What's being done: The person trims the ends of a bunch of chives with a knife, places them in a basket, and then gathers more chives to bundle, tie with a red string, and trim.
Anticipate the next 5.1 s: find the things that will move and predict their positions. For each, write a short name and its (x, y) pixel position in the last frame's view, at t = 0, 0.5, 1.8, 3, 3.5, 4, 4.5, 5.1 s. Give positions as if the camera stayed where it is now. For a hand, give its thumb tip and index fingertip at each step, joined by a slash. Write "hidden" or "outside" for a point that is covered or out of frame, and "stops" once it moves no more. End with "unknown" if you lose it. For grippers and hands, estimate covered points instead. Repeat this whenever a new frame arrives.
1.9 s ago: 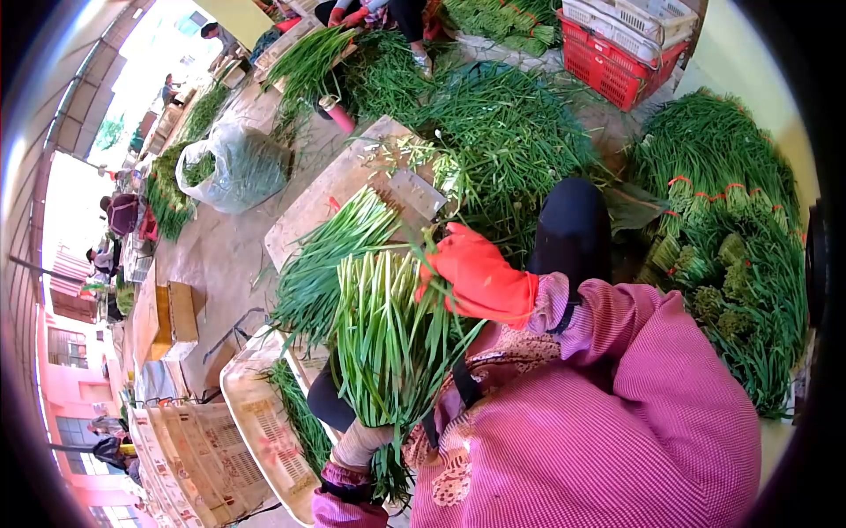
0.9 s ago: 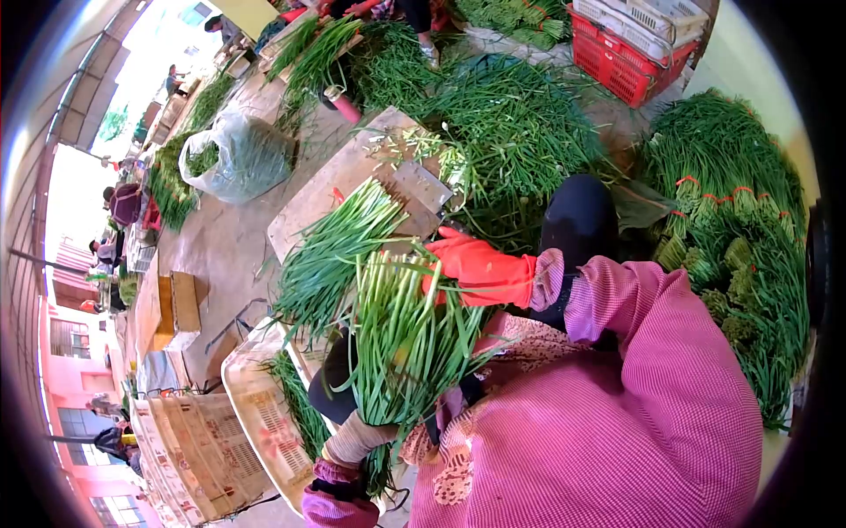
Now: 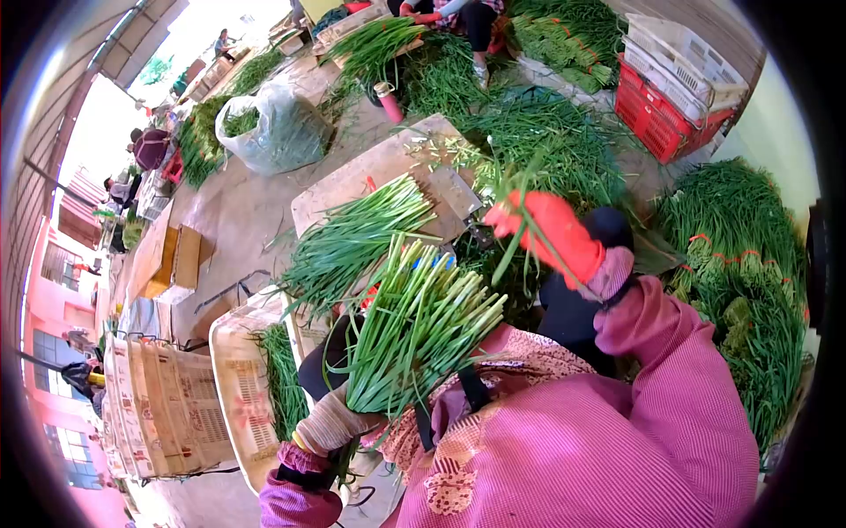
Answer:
bunch of green chives: (407, 333) (384, 342) (415, 321) (401, 337) (400, 336) (392, 332) (392, 346) (385, 352)
left hand: (388, 418)/(384, 376) (374, 401)/(376, 372) (390, 395)/(376, 358) (375, 409)/(364, 377) (374, 398)/(356, 361) (356, 388)/(337, 352) (342, 392)/(326, 355) (321, 395)/(305, 361)
right hand: (502, 203)/(497, 214) (401, 332)/(415, 303) (495, 221)/(484, 234) (461, 257)/(452, 264) (448, 305)/(452, 329) (478, 238)/(465, 249) (495, 259)/(498, 255) (497, 286)/(484, 261)

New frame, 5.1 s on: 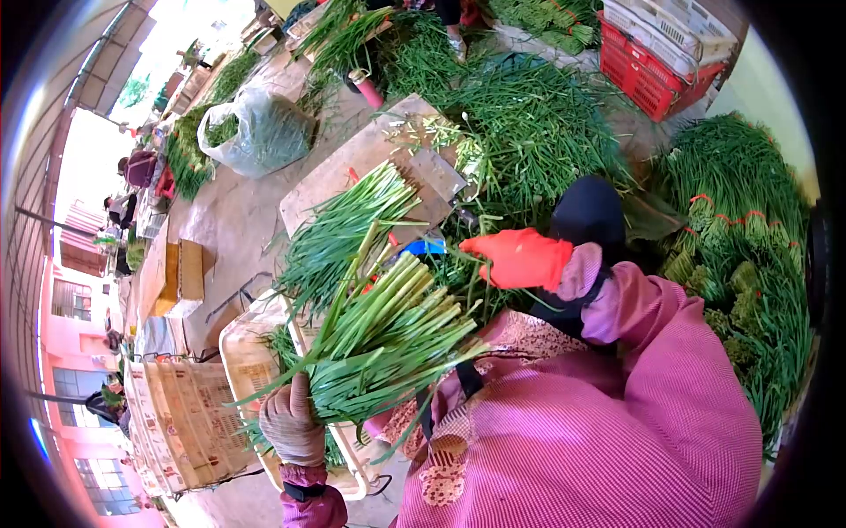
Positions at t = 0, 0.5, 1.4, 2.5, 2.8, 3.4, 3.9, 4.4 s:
bunch of green chives: (374, 350) (362, 344) (360, 343) (350, 337) (353, 344) (368, 361) (373, 361) (377, 363)
left hand: (319, 396)/(296, 368) (303, 394)/(286, 365) (309, 385)/(294, 354) (303, 388)/(280, 354) (299, 390)/(281, 361) (302, 394)/(297, 375) (302, 393)/(302, 378) (306, 393)/(306, 376)
right hand: (482, 271)/(467, 245) (490, 230)/(498, 222) (415, 311)/(400, 315) (414, 326)/(406, 313) (446, 231)/(440, 237) (440, 232)/(431, 239) (436, 230)/(425, 246) (404, 283)/(397, 277)

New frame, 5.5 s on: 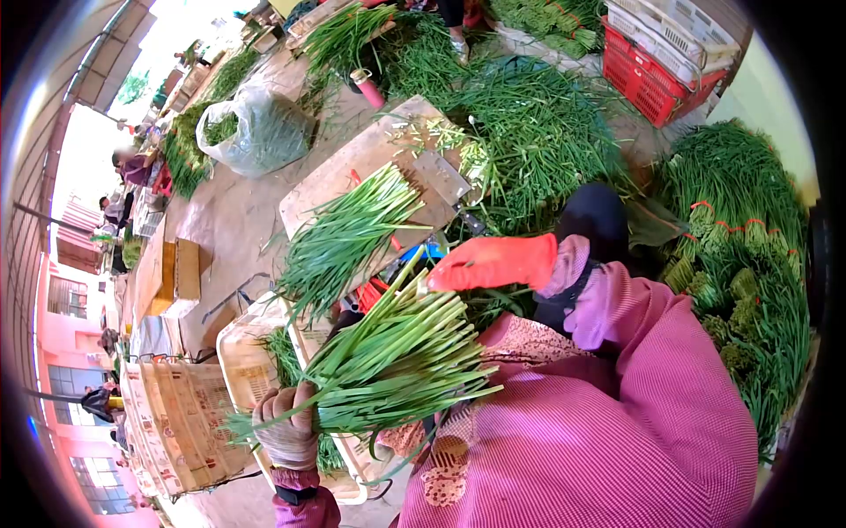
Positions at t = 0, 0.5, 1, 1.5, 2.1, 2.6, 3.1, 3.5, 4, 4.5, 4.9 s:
bunch of green chives: (383, 364) (385, 370) (387, 373) (391, 375) (390, 373) (391, 367) (383, 366) (385, 378) (384, 372) (367, 361) (364, 350)
right hand: (436, 279)/(429, 289) (423, 301)/(411, 309) (437, 314)/(448, 310) (406, 324)/(398, 324) (407, 311)/(401, 321) (459, 239)/(461, 267) (463, 257)/(457, 270) (400, 334)/(398, 318) (391, 309)/(398, 294) (472, 272)/(478, 288) (417, 307)/(394, 303)

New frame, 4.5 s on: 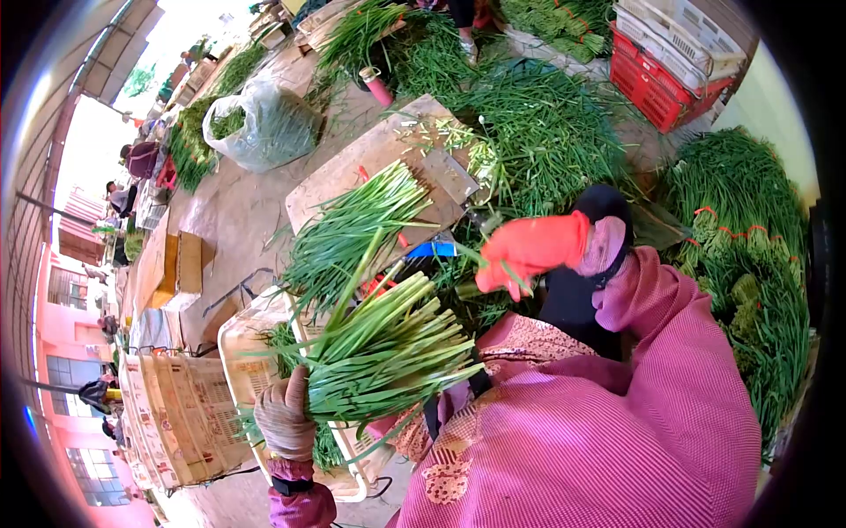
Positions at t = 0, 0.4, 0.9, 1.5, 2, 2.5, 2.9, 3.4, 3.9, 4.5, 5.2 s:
bunch of green chives: (373, 356) (372, 344) (379, 357) (390, 326) (384, 336) (381, 335) (378, 326) (380, 329) (392, 329) (393, 332) (382, 328)
left hand: (302, 395)/(301, 364) (308, 384)/(304, 358) (317, 398)/(301, 357) (373, 394)/(358, 354) (390, 407)/(398, 385) (385, 417)/(383, 387) (388, 413)/(385, 375) (391, 407)/(392, 373) (393, 412)/(395, 379) (395, 412)/(398, 383) (397, 401)/(404, 375)
right hand: (482, 268)/(487, 285) (428, 301)/(404, 297) (441, 255)/(443, 273) (438, 251)/(430, 255) (478, 190)/(478, 202) (493, 163)/(496, 167) (442, 277)/(442, 265) (421, 263)/(429, 237) (434, 285)/(419, 264) (436, 266)/(444, 267) (430, 297)/(425, 267)

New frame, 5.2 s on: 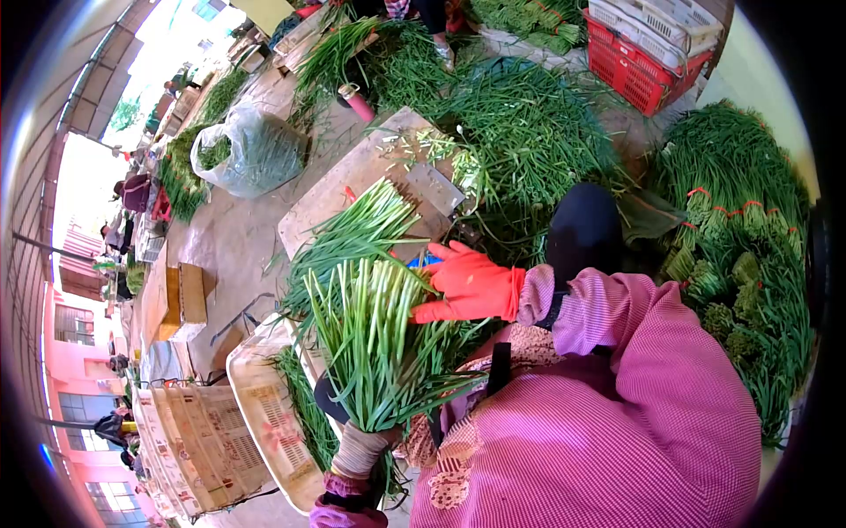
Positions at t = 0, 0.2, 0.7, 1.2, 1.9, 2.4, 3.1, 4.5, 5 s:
bunch of green chives: (379, 350) (385, 351) (393, 362) (388, 365) (369, 354) (352, 345) (347, 349) (382, 362) (383, 359)
left hand: (402, 417)/(407, 392) (403, 417)/(408, 393) (402, 437)/(399, 404) (393, 447)/(399, 414) (381, 440)/(389, 423) (362, 431)/(372, 420) (364, 434)/(373, 432) (398, 443)/(399, 412) (399, 435)/(398, 403)
right hand: (419, 319)/(414, 288) (417, 312)/(417, 291) (464, 255)/(465, 244) (447, 177)/(447, 194) (413, 297)/(423, 294) (404, 300)/(397, 285) (388, 297)/(396, 299) (422, 243)/(428, 241) (393, 324)/(410, 328)

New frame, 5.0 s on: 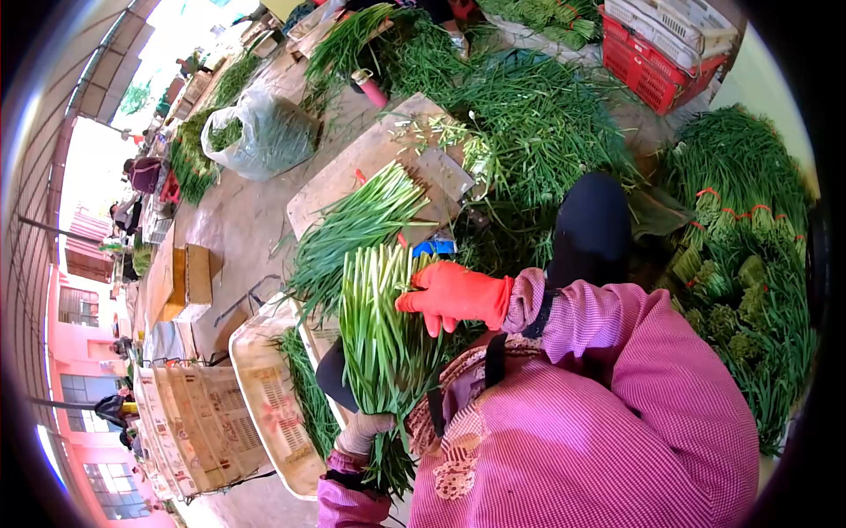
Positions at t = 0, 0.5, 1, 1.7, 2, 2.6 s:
bunch of green chives: (386, 338) (381, 343) (369, 338) (377, 341) (384, 344) (364, 342)
left hand: (399, 417)/(400, 385) (382, 427)/(393, 407) (368, 430)/(383, 413) (371, 432)/(386, 417) (370, 433)/(385, 419) (359, 434)/(375, 421)
right hand: (398, 301)/(415, 308) (448, 194)/(446, 207) (411, 296)/(410, 257) (420, 298)/(410, 275) (433, 306)/(426, 296) (460, 234)/(460, 199)

